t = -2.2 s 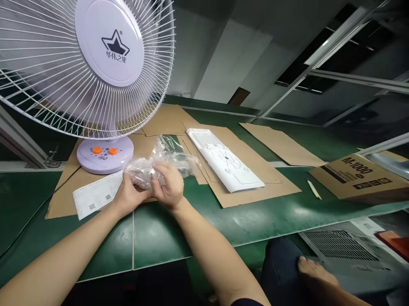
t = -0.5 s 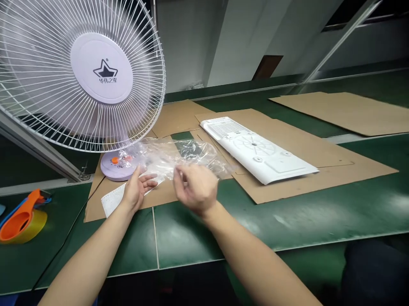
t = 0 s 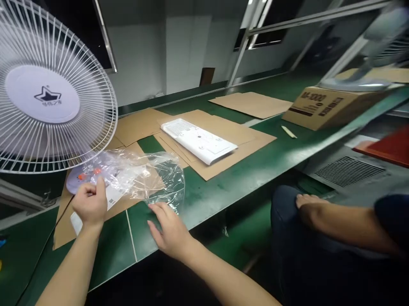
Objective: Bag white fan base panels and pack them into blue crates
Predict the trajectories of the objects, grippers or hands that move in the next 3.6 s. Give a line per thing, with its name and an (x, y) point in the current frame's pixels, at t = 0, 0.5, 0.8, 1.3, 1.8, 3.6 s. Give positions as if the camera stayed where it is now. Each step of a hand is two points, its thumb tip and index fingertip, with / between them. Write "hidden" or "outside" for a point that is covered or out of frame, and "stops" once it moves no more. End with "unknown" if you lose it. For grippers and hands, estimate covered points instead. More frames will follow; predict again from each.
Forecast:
clear plastic bag: (141, 177) (148, 202) (145, 205) (145, 206) (144, 212) (150, 217)
white fan base panel: (198, 139) (198, 138) (197, 139) (191, 139) (203, 157) hidden
left hand: (104, 179)/(100, 194) (162, 223)/(154, 203) (156, 238)/(142, 215) (150, 233)/(147, 228) (147, 236)/(146, 240) (96, 252)/(130, 217)
right hand: (152, 222)/(148, 206) (222, 150)/(225, 150) (216, 142)/(213, 140) (197, 142)/(199, 136) (229, 197)/(227, 172) unknown

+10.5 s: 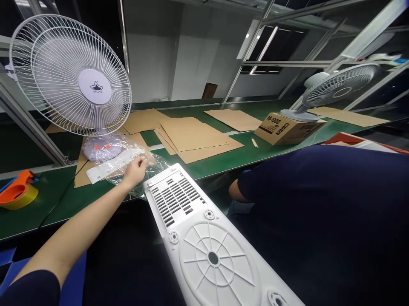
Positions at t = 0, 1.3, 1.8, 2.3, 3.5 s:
clear plastic bag: (135, 168) (159, 202) (134, 213) outside outside
white fan base panel: hidden hidden (125, 214) outside outside
left hand: (146, 160)/(146, 166) (187, 259)/(182, 255) (130, 222)/(148, 208) outside outside

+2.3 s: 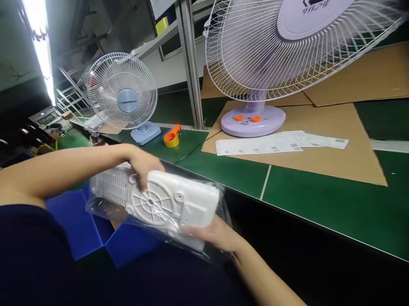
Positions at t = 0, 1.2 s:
left hand: (148, 188)/(160, 178) (141, 186)/(154, 186)
right hand: (186, 228)/(180, 206) (157, 231)/(157, 217)

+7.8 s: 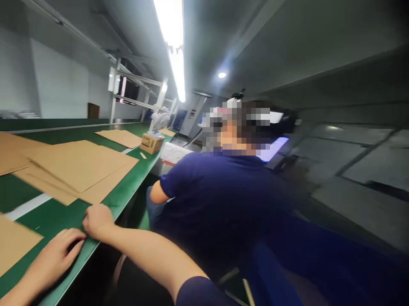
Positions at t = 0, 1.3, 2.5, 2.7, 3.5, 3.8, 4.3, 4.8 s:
right hand: (86, 219)/(90, 219) (89, 216)/(88, 212) (83, 219)/(87, 211) (82, 218)/(88, 211) (84, 223)/(89, 222) (89, 215)/(88, 214) (88, 213)/(87, 215) (85, 216)/(86, 217)

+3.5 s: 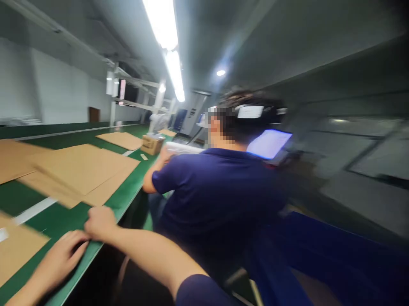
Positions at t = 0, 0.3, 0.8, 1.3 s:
left hand: (89, 244)/(90, 244) (86, 243)/(90, 245) (75, 249)/(79, 245) outside
right hand: (86, 229)/(92, 227) (91, 221)/(91, 220) (90, 219)/(89, 220) (87, 221)/(88, 223)

